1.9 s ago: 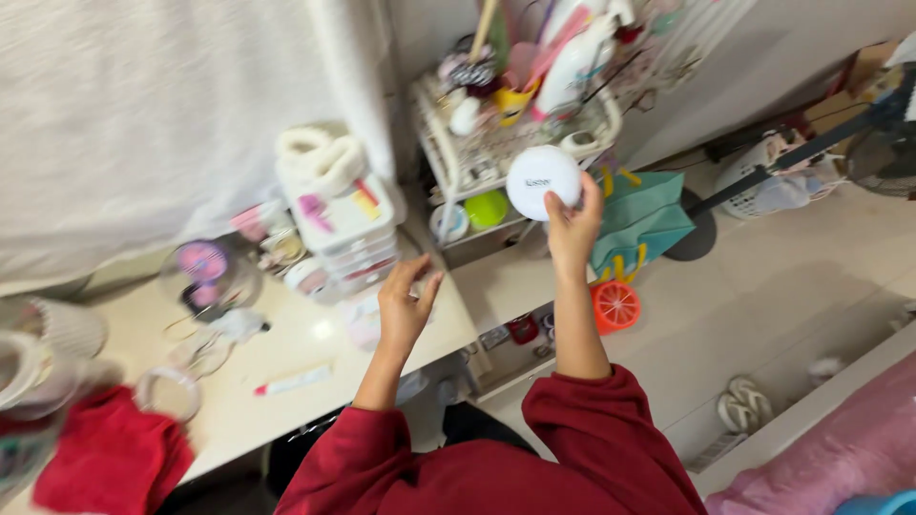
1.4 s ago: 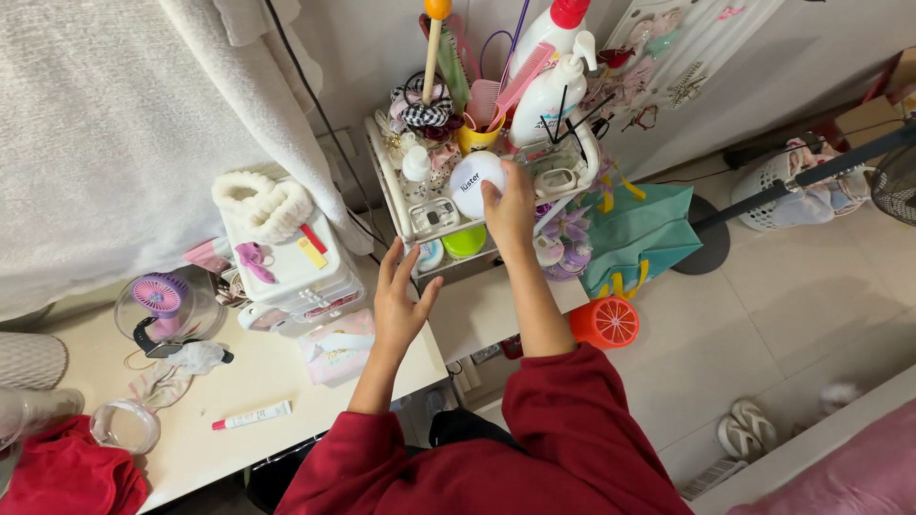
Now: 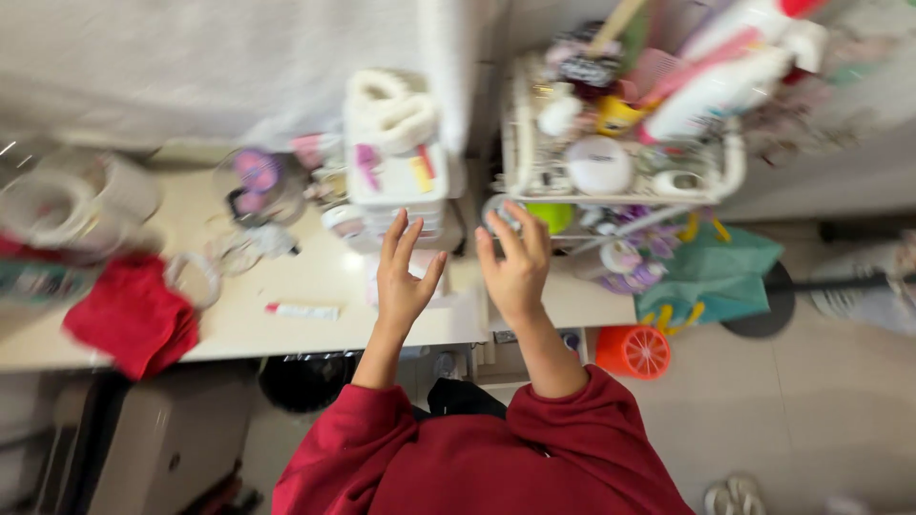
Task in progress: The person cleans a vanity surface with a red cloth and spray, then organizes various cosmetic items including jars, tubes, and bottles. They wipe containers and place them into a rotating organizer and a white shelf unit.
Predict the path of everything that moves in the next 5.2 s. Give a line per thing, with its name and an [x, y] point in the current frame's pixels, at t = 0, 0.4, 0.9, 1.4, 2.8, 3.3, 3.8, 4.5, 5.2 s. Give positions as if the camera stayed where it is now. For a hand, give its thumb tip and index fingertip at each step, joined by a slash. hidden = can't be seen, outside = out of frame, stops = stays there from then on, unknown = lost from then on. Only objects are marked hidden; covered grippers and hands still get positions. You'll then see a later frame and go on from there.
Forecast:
white tube with red cap: [303, 310] [303, 310] [280, 309] [254, 308] outside hidden hidden hidden hidden
small white and blue sachet: hidden hidden hidden hidden hidden hidden hidden [89, 360] [484, 376]
left hand: [442, 255]/[419, 221] [171, 327]/[105, 319] [115, 357]/[63, 340] [133, 365]/[95, 349] outside outside outside [59, 364]/[49, 352] [401, 354]/[407, 347]
right hand: [483, 234]/[492, 216] [220, 300]/[212, 284] [247, 301]/[244, 293] [262, 312]/[263, 298] outside outside outside [103, 374]/[111, 359] [491, 377]/[510, 367]

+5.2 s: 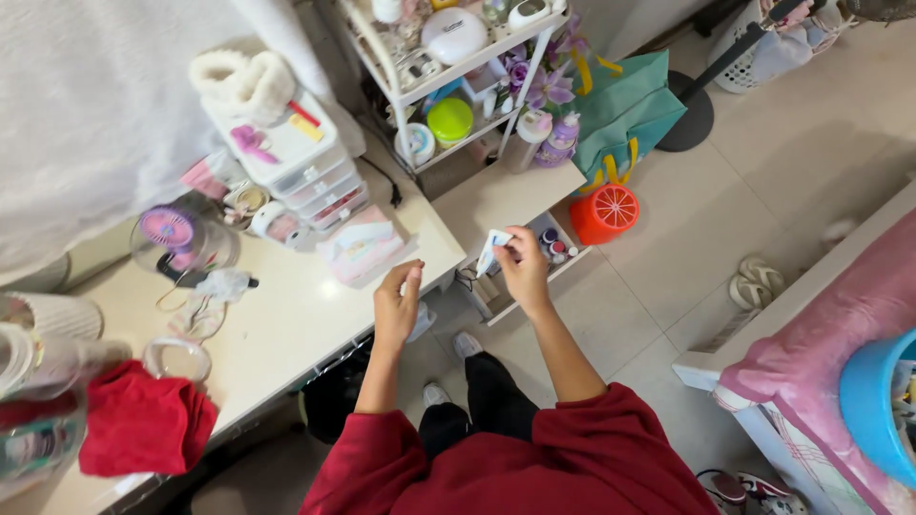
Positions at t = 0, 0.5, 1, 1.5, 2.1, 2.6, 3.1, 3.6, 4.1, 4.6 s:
small white and blue sachet: [491, 250] [515, 155] hidden hidden [537, 89] hidden hidden hidden hidden hidden
left hand: [416, 269]/[417, 264] [465, 191]/[461, 180] [456, 181]/[448, 168] [469, 165]/[462, 148] [480, 139]/[474, 129] [476, 138]/[469, 127] [475, 142]/[467, 137] [478, 140]/[468, 133] [497, 158]/[488, 129] [593, 262]/[605, 232]
right hand: [497, 247]/[506, 229] [521, 159]/[520, 154] [486, 142]/[480, 130] [490, 149]/[485, 138] [538, 90]/[540, 85] [489, 110]/[488, 105] [480, 117]/[486, 109] [483, 120]/[488, 109] [522, 144]/[530, 140] [651, 294]/[667, 294]

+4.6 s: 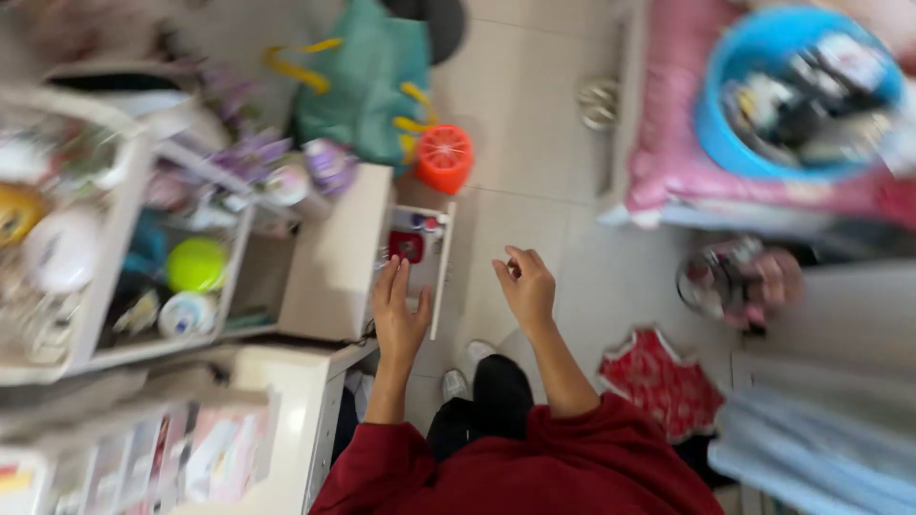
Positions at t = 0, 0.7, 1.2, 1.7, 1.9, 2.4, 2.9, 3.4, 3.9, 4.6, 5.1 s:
small open box of cosmetics: hidden [736, 59] [736, 59] [736, 59] [736, 59] [681, 52] [655, 87] [663, 81] [694, 51] [673, 55] [618, 247]
left hand: [423, 287]/[404, 260] [677, 163]/[679, 132] [686, 99]/[687, 67] [658, 77]/[655, 44] [655, 78]/[652, 45] [645, 83]/[641, 53] [649, 82]/[643, 53] [651, 86]/[644, 57] [656, 89]/[646, 54] [662, 116]/[611, 78] [610, 258]/[540, 296]
right hand: [495, 263]/[507, 251] [733, 185]/[749, 179] [734, 120]/[745, 116] [686, 92]/[691, 88] [672, 79]/[677, 71] [671, 82]/[675, 75] [655, 119]/[659, 118] [662, 108]/[666, 103] [689, 87]/[689, 81] [655, 94]/[645, 79] [601, 236]/[565, 223]

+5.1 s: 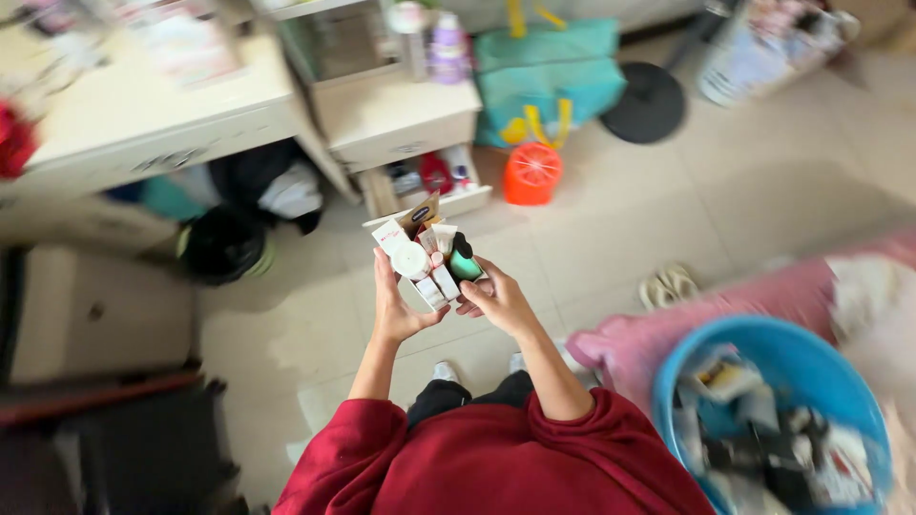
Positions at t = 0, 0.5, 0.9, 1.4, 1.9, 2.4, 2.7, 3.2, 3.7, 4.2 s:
small open box of cosmetics: [426, 260] [215, 253] [147, 144] [88, 81] [79, 68] [91, 73] [57, 48] [61, 50] [71, 62] [82, 65]
left hand: [447, 307]/[374, 245] [302, 293]/[207, 263] [243, 199]/[153, 171] [160, 138]/[81, 103] [134, 126]/[78, 82] [150, 136]/[95, 94] [112, 110]/[53, 75] [106, 88]/[61, 62] [124, 119]/[95, 95] [118, 120]/[120, 115]
right hand: [464, 286]/[468, 258] [327, 281]/[310, 235] [260, 178]/[251, 160] [195, 131]/[191, 116] [170, 119]/[180, 110] [172, 119]/[183, 100] [124, 114]/[146, 102] [123, 115]/[145, 101] [109, 104]/[129, 92] [138, 94]/[140, 103]

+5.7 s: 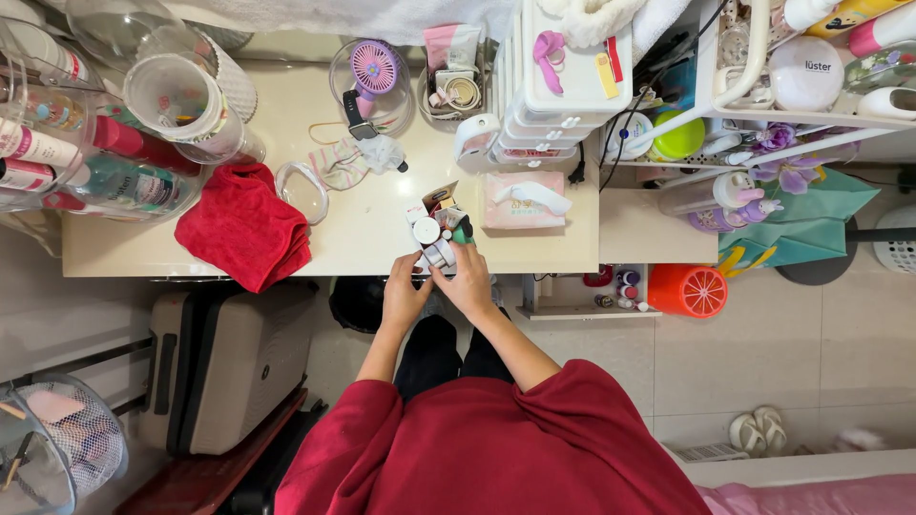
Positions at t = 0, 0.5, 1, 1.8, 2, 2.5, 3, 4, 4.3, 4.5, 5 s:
small glass jar with white lid: [441, 256] [491, 257] [498, 254] [490, 249] [488, 244] [476, 259] stops
small bottle with red cap: hidden hidden hidden [430, 264] [427, 271] [376, 287] [233, 337] [150, 346] [123, 348] [103, 350] [28, 333]
red cloth: [245, 226] [245, 226] [245, 226] [245, 226] [245, 226] [245, 226] [245, 226] [112, 352] [108, 347] [98, 342] [212, 240]
left hand: [432, 279]/[420, 251] [441, 259]/[430, 243] [447, 255]/[428, 251] [440, 265]/[422, 257] [437, 273]/[421, 262] [377, 287]/[368, 275] [250, 326]/[221, 325] [159, 332]/[148, 316] [136, 343]/[108, 321] [133, 346]/[100, 321] [58, 335]/[3, 317]
right hand: [433, 267]/[451, 242] [483, 263]/[502, 245] [493, 265]/[510, 240] [490, 262]/[502, 234] [487, 259]/[498, 231] [450, 284]/[451, 274] [273, 297]/[266, 275] [89, 363]/[82, 313] [89, 341]/[99, 308] [85, 330]/[95, 294] [200, 268]/[199, 216]

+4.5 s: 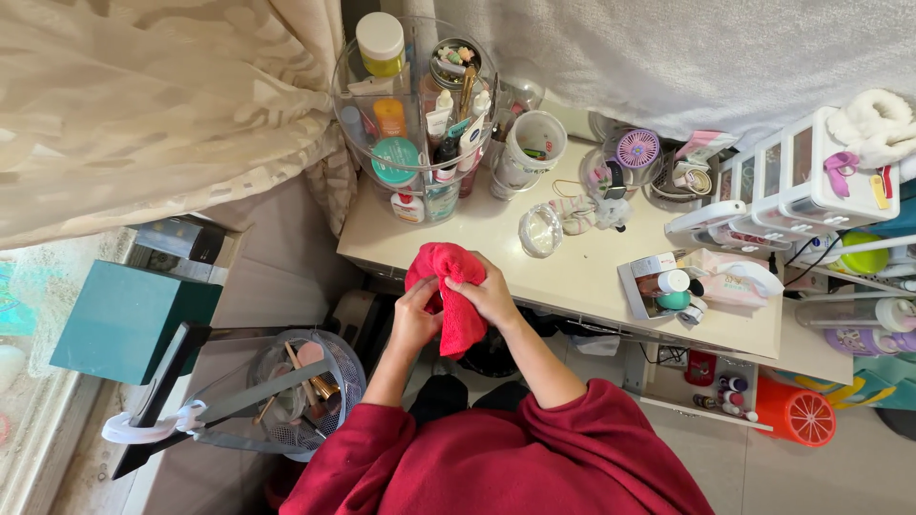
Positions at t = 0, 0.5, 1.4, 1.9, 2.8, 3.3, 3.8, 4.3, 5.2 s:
small bottle with red cap: [434, 300] [419, 269] [460, 49] [438, 75] [403, 88] hidden hidden hidden [452, 133]
red cloth: [449, 292] [501, 243] [498, 264] stops
yellow jar with white lid: [381, 43] [381, 43] [411, 70] [401, 95] [389, 138] [382, 123] [389, 129] [397, 130] [409, 120]
left hand: [452, 305]/[442, 277] [433, 277]/[414, 252] [430, 91]/[394, 36] [421, 111]/[390, 65] [404, 159]/[390, 111] [401, 146]/[376, 101] [400, 154]/[396, 102] [413, 155]/[377, 104] [428, 136]/[402, 105]
right hand: [448, 280]/[451, 256] [470, 262]/[490, 222] [461, 68]/[457, 27] [443, 88]/[435, 61] [408, 93]/[389, 77] [416, 166]/[419, 137] [429, 169]/[433, 147] [441, 158]/[441, 134] [467, 146]/[453, 108]

